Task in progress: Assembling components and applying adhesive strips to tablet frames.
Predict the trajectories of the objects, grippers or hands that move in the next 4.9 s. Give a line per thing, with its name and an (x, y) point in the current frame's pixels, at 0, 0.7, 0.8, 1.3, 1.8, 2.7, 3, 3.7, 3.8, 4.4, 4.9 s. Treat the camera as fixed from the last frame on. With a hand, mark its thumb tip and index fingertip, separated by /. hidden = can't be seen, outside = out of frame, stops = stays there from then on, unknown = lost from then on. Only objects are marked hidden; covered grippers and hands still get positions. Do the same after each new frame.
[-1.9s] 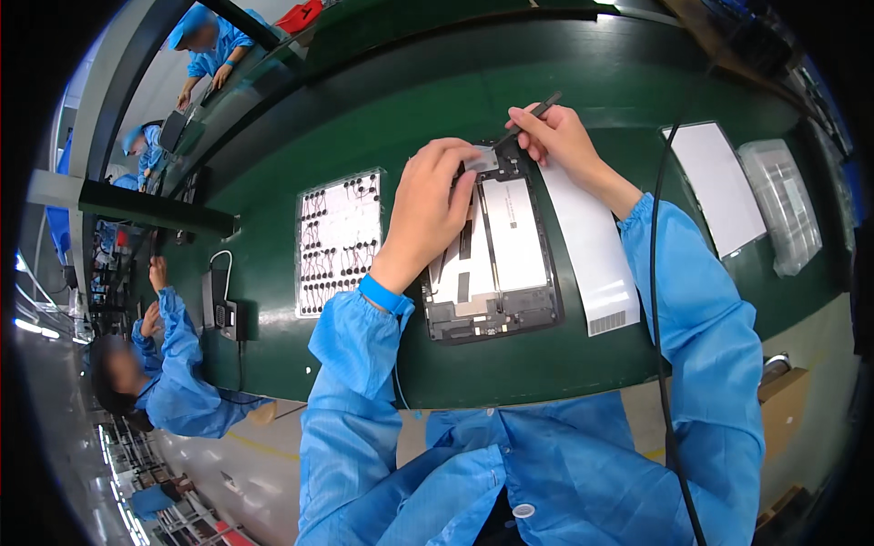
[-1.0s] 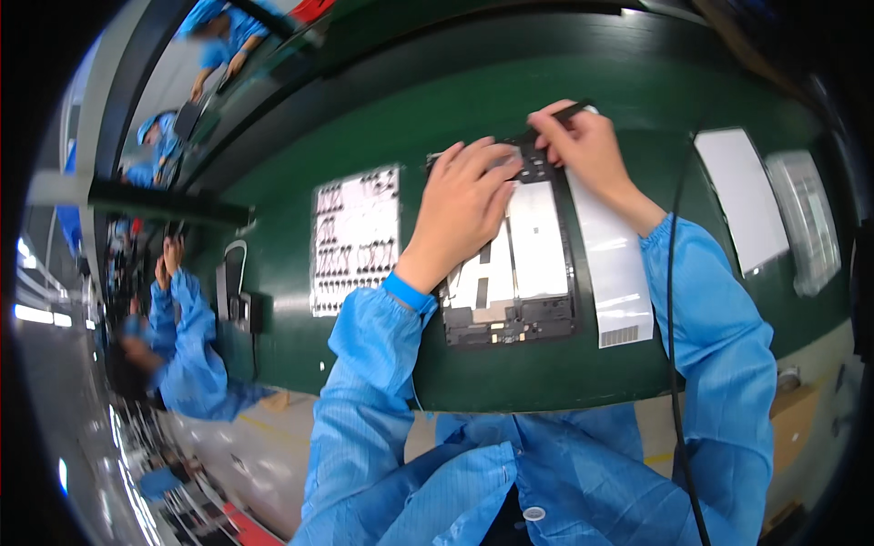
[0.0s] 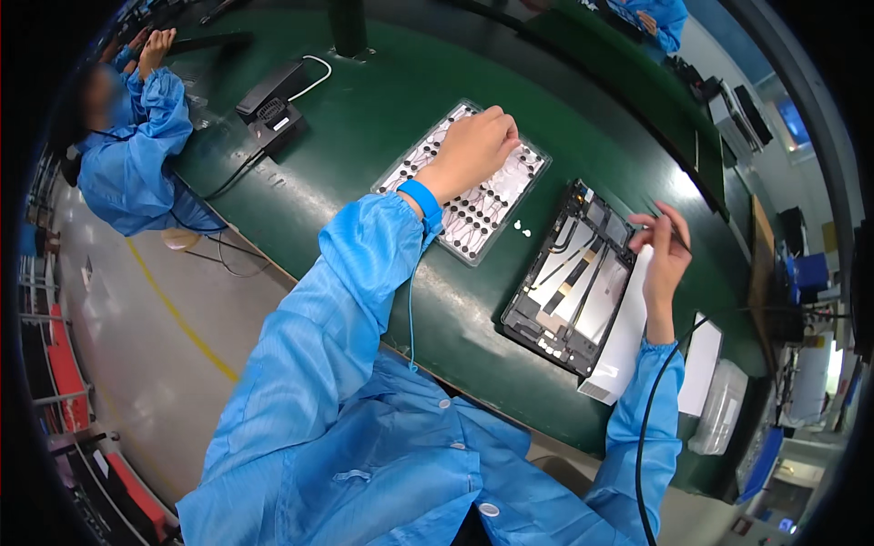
black tweezers: (664, 229) (664, 304) (668, 313) (564, 172) (537, 167) (532, 163) (547, 159) (662, 254) (661, 253) (627, 246) (624, 245)
long white sheet of adhesive strips: (627, 322) (639, 328) (623, 364) stops
small round wired component: hidden hidden hidden (527, 164) (509, 154) (498, 163) (509, 147) (638, 239) (636, 240) (611, 237) (610, 234)
left hand: (515, 143)/(507, 140) (528, 167)/(520, 164) (532, 169)/(523, 167) (521, 157)/(518, 169) (501, 147)/(500, 153) (490, 145)/(487, 154) (495, 134)/(495, 143) (634, 238)/(637, 232) (628, 236)/(627, 231) (607, 241)/(599, 233) (607, 244)/(599, 235)
right hand: (657, 214)/(647, 200) (652, 297)/(652, 276) (655, 305)/(654, 283) (538, 161)/(538, 158) (510, 159)/(516, 157) (502, 173)/(504, 160) (512, 159)/(520, 149) (646, 239)/(638, 237) (642, 239)/(644, 233) (618, 236)/(623, 231) (611, 237)/(621, 228)

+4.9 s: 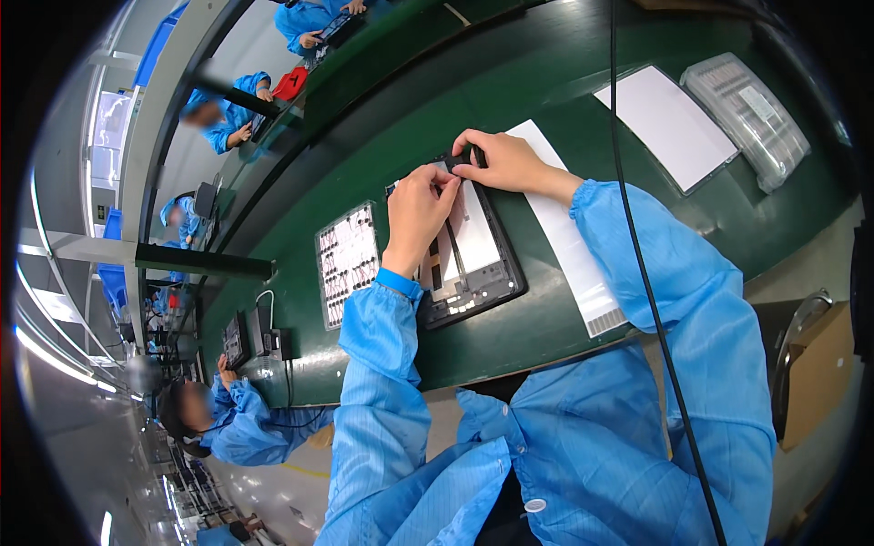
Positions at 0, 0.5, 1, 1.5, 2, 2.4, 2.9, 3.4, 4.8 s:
black tweezers: (478, 156) (473, 154) hidden hidden hidden hidden hidden hidden (602, 187)
black tablet frame: (459, 246) (459, 246) (447, 240) (335, 154) (280, 207) stops
black tablet frame: hidden hidden hidden (341, 78) (341, 78) (349, 71) (361, 64) (425, 172) (462, 249)
left hand: (456, 180)/(446, 184) (450, 178)/(441, 178) (427, 215)/(422, 193) (398, 224)/(420, 237) (420, 223)/(435, 226) (445, 230)/(452, 233) (443, 228)/(453, 233) (415, 208)/(461, 198) (525, 236)/(546, 213)
right hand: (457, 170)/(461, 152) (456, 175)/(463, 156) (493, 228)/(502, 203) (419, 85)/(431, 65) (365, 100)/(367, 90) (378, 81)/(355, 76) (379, 41)/(361, 37) (423, 64)/(416, 54) (582, 193)/(582, 195)

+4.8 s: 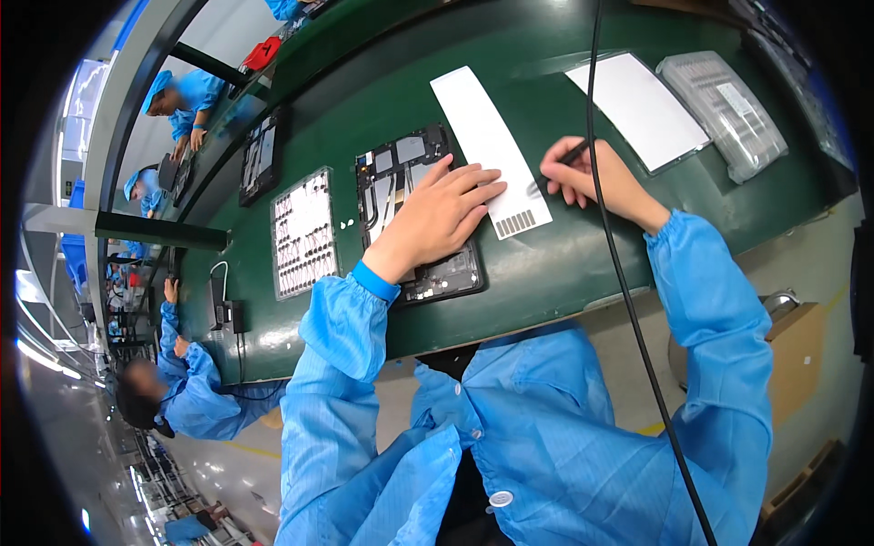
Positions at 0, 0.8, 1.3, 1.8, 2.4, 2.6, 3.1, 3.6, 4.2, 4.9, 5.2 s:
black tweezers: (563, 161) (565, 176) (561, 178) (567, 174) (561, 179) (564, 181) (564, 180) (565, 179) (554, 133) (400, 129) (402, 132)
long white sheet of adhesive strips: (493, 150) (493, 150) (493, 150) (493, 150) (493, 150) (493, 150) (493, 150) (493, 150) (491, 157) (479, 162) (479, 162)
right hand: (541, 165)/(542, 168) (547, 183)/(549, 187) (545, 183)/(549, 187) (552, 175)/(556, 181) (547, 184)/(551, 188) (550, 181)/(552, 187) unknown

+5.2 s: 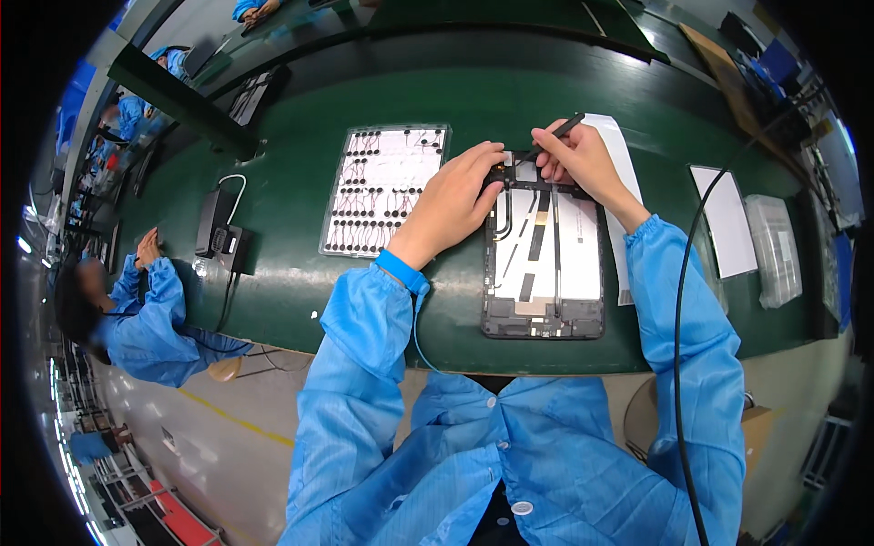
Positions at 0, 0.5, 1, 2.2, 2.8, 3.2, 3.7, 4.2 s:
black tweezers: (552, 138) (546, 134) (582, 129) (669, 270) (601, 144) (593, 148) (591, 149) (630, 147)
left hand: (499, 183)/(504, 155) (493, 182)/(512, 171) (485, 181)/(509, 171) (614, 286)/(633, 280) (557, 198)/(570, 185) (535, 180)/(547, 161) (546, 191)/(559, 176) (448, 148)/(449, 134)
right hand: (535, 129)/(538, 146) (529, 129)/(532, 142) (570, 123)/(562, 125) (659, 266)/(655, 271) (597, 134)/(588, 149) (582, 137)/(577, 154) (582, 142)/(577, 154) (614, 141)/(604, 134)

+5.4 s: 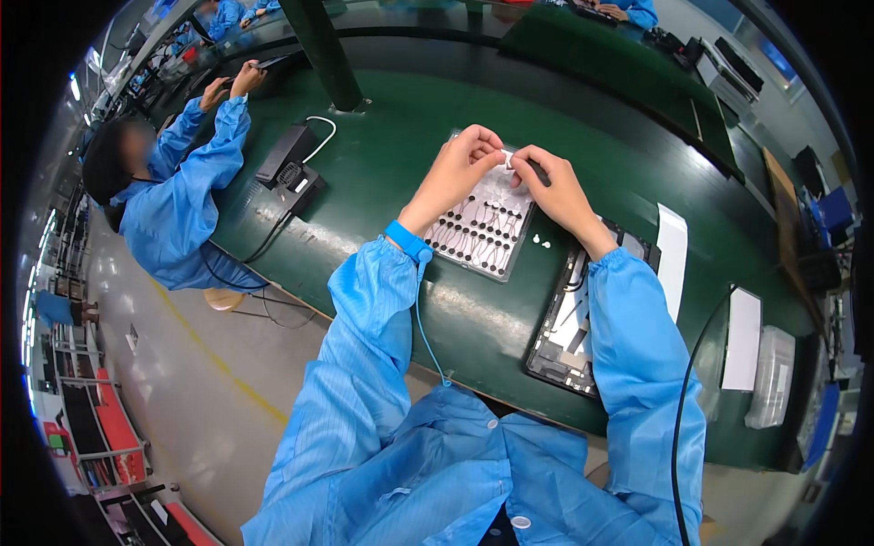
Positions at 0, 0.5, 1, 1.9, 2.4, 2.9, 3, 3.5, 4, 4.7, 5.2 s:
black tweezers: (538, 171) (531, 176) (538, 170) (520, 173) (523, 172) (565, 163) (603, 186) (669, 276) (663, 255) (659, 256) (649, 252)
small round wired component: (507, 158) (505, 168) (508, 169) (503, 168) (494, 156) (539, 168) (569, 175) (649, 260) (634, 260) (634, 262) hidden
left hand: (502, 156)/(497, 148) (498, 165)/(495, 166) (503, 169)/(497, 168) (500, 168)/(493, 168) (488, 157)/(485, 153) (533, 166)/(531, 165) (565, 177)/(563, 175) (645, 260)/(649, 253) (633, 255)/(627, 249) (632, 268)/(627, 262) (625, 267)/(621, 260)
right hand: (514, 161)/(514, 164) (510, 170)/(515, 169) (514, 166)/(516, 168) (511, 174)/(512, 173) (514, 164)/(514, 164) (546, 174)/(548, 156) (580, 189)/(581, 173) (657, 262)/(651, 265) (637, 267)/(654, 258) (636, 263)/(650, 256) (626, 260)/(639, 249)

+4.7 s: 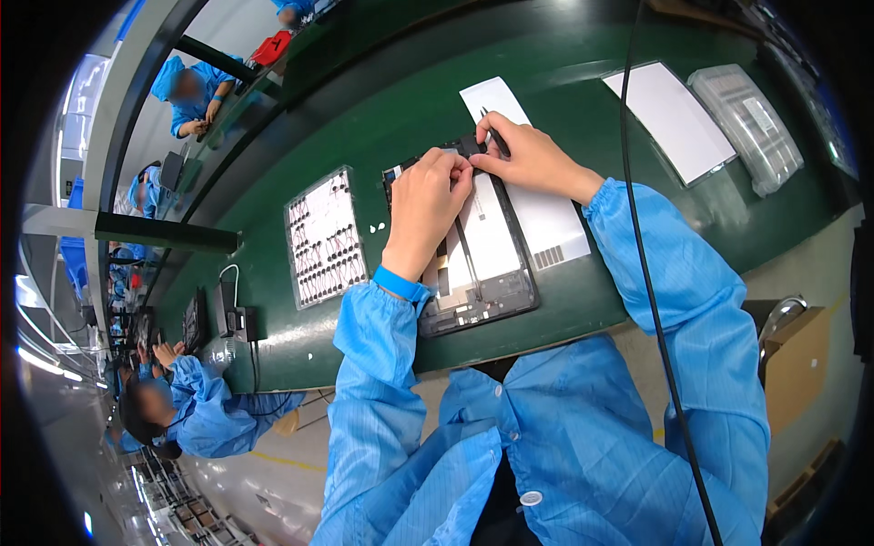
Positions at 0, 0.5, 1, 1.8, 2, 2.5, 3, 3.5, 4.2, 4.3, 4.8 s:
black tweezers: (493, 132) (488, 137) (511, 147) hidden hidden hidden hidden hidden hidden hidden hidden
black tablet frame: (466, 240) (466, 240) (463, 234) (321, 117) (302, 125) (252, 171) stops
black tablet frame: hidden (347, 30) (347, 30) (347, 30) (347, 30) (341, 30) (336, 31) (345, 25) (359, 22) (358, 31) (368, 21)
left hand: (467, 171)/(460, 170) (461, 177)/(454, 174) (436, 178)/(430, 161) (404, 189)/(382, 168) (427, 188)/(416, 165) (448, 200)/(458, 187) (456, 205)/(474, 205) (463, 211)/(480, 213) (462, 212)/(481, 216) (462, 215)/(482, 217) (423, 191)/(459, 186)
right hand: (477, 160)/(486, 141) (472, 164)/(479, 143) (487, 178)/(499, 152) (398, 43)/(413, 18) (365, 61)/(378, 42) (362, 45)/(343, 36) (353, 44)/(341, 37) (359, 48)/(348, 42) (394, 34)/(372, 25) (392, 44)/(368, 35) outside

